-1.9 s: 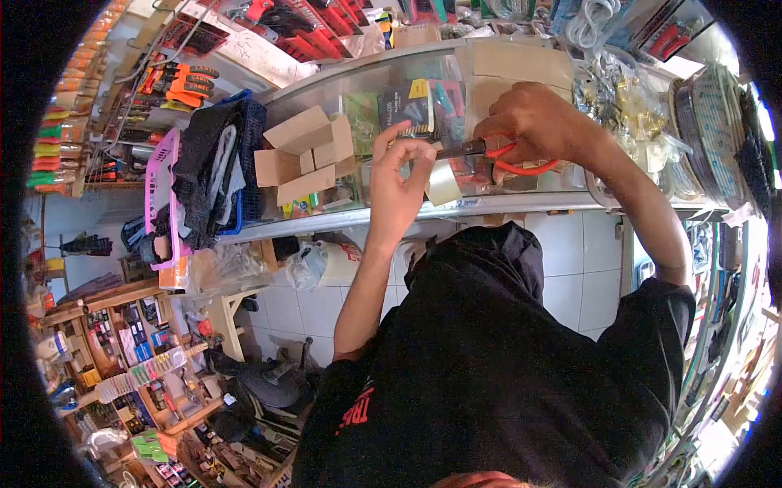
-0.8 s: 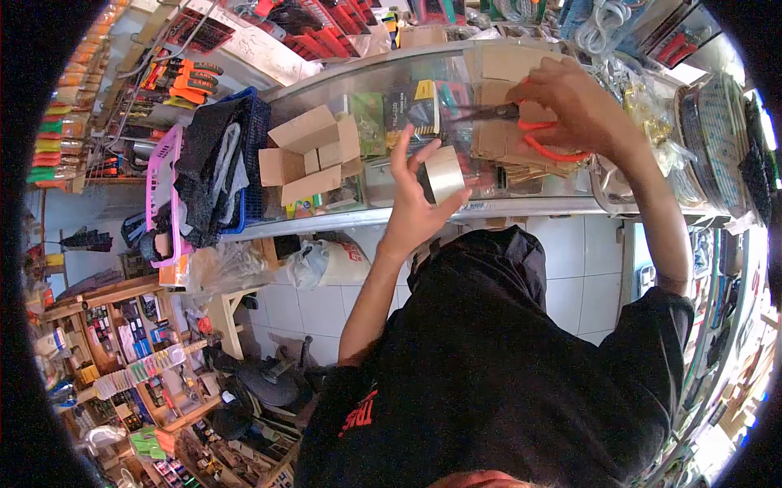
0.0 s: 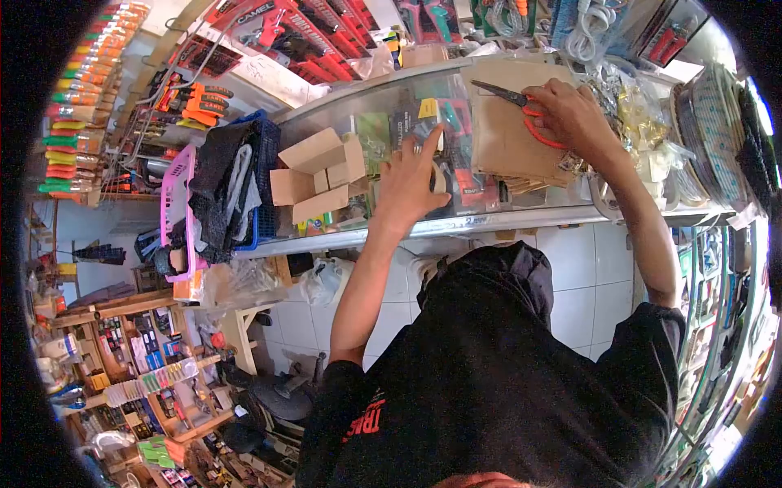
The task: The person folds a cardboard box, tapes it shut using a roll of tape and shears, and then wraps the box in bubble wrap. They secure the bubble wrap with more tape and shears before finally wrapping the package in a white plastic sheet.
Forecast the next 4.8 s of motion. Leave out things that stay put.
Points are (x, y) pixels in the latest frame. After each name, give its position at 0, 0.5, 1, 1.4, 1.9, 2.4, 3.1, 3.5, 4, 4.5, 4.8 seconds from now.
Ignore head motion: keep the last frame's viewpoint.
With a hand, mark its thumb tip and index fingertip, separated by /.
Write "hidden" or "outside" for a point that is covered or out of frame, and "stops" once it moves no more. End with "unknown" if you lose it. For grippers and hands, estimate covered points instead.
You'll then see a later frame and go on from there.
orange-handled scissors: (528, 105) (509, 100) (536, 108) stops
roll of clear tape: (434, 187) (415, 185) stops
bundle of metal hardware pieces: hidden hidden hidden hidden hidden hidden hidden (579, 161) (578, 162) (570, 157) (485, 193)
strip of clear tape: (428, 133) (436, 137) (446, 143) (431, 120) hidden hidden hidden hidden hidden hidden hidden
left hand: (444, 201)/(437, 126) (417, 183)/(428, 151) (378, 186)/(437, 160) (364, 219)/(345, 181) (320, 220)/(286, 201) (326, 216)/(299, 198) (518, 214)/(522, 187) (578, 181)/(578, 149) (572, 171)/(569, 148) (546, 165)/(547, 161) (462, 203)/(465, 178)
right hand: (539, 120)/(530, 92) (517, 128)/(506, 95) (450, 155)/(445, 123) (432, 139)/(426, 113) (373, 176)/(368, 153) (380, 177)/(377, 148) (651, 189)/(649, 181) (633, 209)/(634, 199) (613, 193)/(616, 182) (618, 185)/(612, 174) (533, 192)/(536, 183)

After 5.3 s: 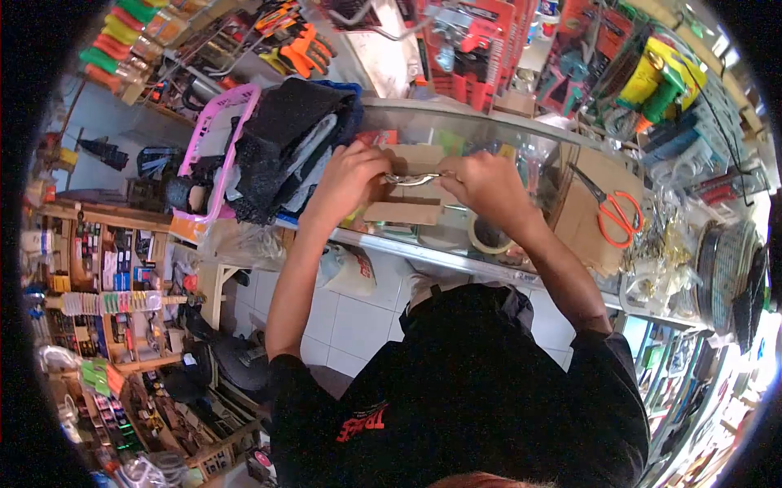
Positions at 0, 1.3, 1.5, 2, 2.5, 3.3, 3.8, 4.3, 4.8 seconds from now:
strip of clear tape: hidden hidden hidden hidden hidden hidden hidden (434, 170) (456, 172)
left hand: (381, 184)/(385, 173) (372, 193)/(364, 161) (367, 227)/(334, 173) (394, 207)/(386, 180) (392, 194)/(379, 173) (386, 193)/(375, 172) (389, 194)/(387, 175) (440, 210)/(428, 175) (445, 204)/(429, 175)
right hand: (443, 184)/(449, 175) (480, 192)/(482, 172) (466, 213)/(465, 169) (438, 215)/(434, 177) (438, 173)/(441, 139) (431, 175)/(432, 167) (435, 177)/(434, 160) (435, 180)/(441, 152) (476, 161)/(474, 149)

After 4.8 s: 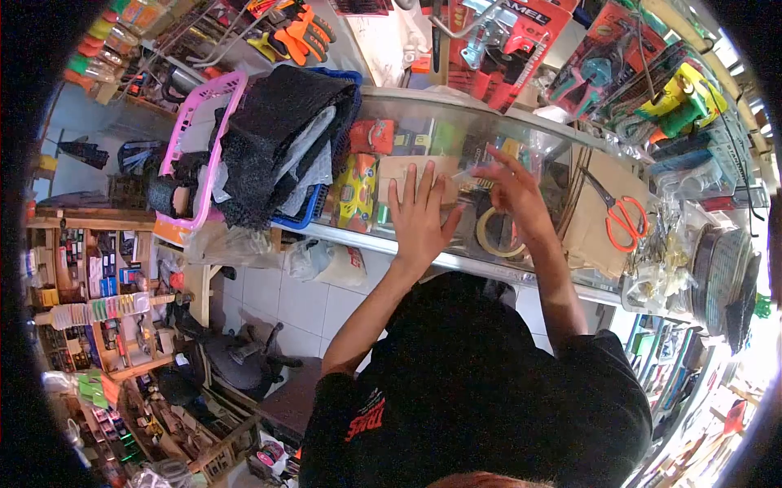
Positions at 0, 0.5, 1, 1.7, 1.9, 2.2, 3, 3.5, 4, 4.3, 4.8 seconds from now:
left hand: (456, 207)/(441, 176) (460, 198)/(434, 168) (460, 200)/(433, 168) (458, 201)/(449, 178) (459, 202)/(448, 177) (460, 201)/(448, 178) (461, 201)/(458, 176) (461, 201)/(452, 175) stops
right hand: (494, 165)/(488, 149) (493, 179)/(484, 164) (493, 179)/(482, 162) (471, 178)/(477, 165) (469, 177)/(475, 161) (462, 168)/(471, 156) (490, 164)/(492, 155) (469, 167)/(472, 181) (461, 169)/(468, 183) (465, 172)/(471, 192) (471, 181)/(471, 195)

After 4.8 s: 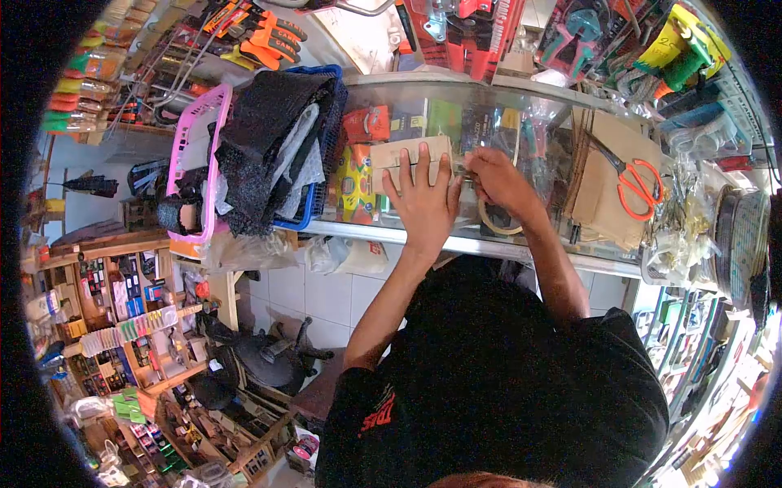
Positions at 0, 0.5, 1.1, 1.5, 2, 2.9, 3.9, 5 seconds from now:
strip of clear tape: (457, 160) (466, 167) (473, 180) (510, 189) (556, 288) hidden hidden hidden
right hand: (466, 159)/(469, 174) (479, 165)/(483, 171) (491, 179)/(495, 175) (526, 188)/(525, 186) (574, 288)/(564, 283) (545, 269)/(531, 266) (477, 151)/(473, 174) (449, 160)/(461, 159)

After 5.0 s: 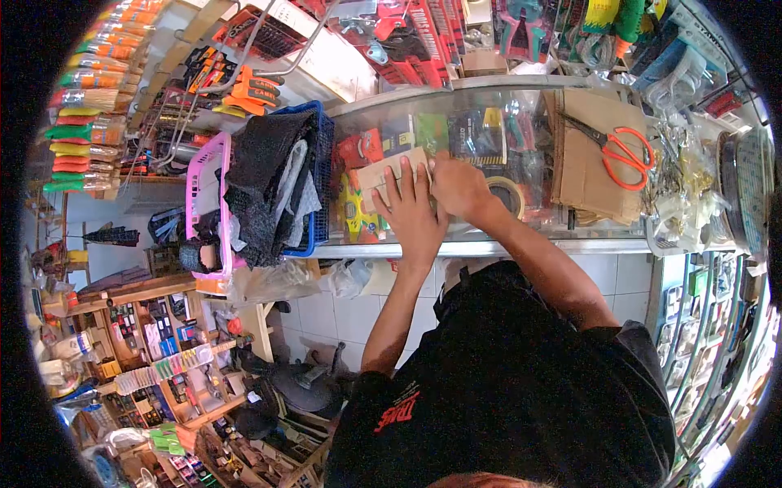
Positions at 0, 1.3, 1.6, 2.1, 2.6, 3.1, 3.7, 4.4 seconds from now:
right hand: (430, 170)/(443, 166) (437, 184)/(448, 167) (445, 164)/(445, 145) (425, 179)/(434, 174) (442, 164)/(447, 168) (433, 184)/(437, 182) (435, 206)/(435, 168) (430, 199)/(434, 168)

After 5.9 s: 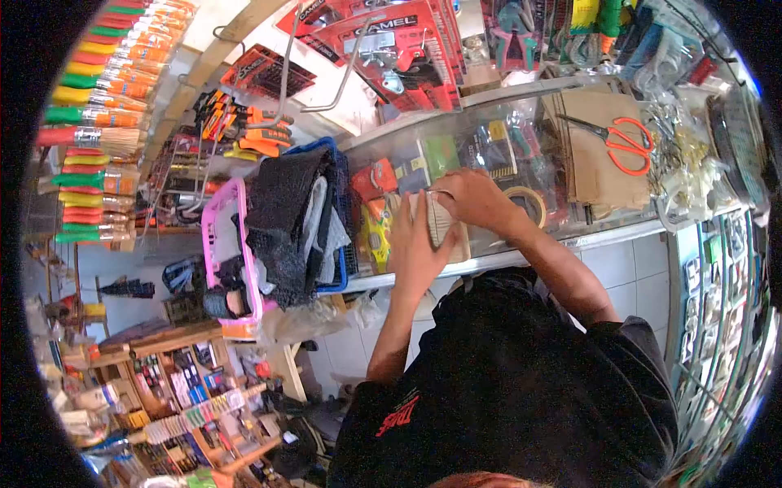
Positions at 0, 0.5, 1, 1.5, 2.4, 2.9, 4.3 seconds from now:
left hand: (452, 229)/(417, 191) (461, 234)/(423, 192) (460, 235)/(436, 193) (455, 230)/(424, 189) stops
right hand: (438, 196)/(440, 194) (427, 205)/(441, 202) (435, 227)/(429, 190) (438, 236)/(427, 193) (438, 228)/(426, 195) (427, 217)/(424, 189) (432, 209)/(432, 186)

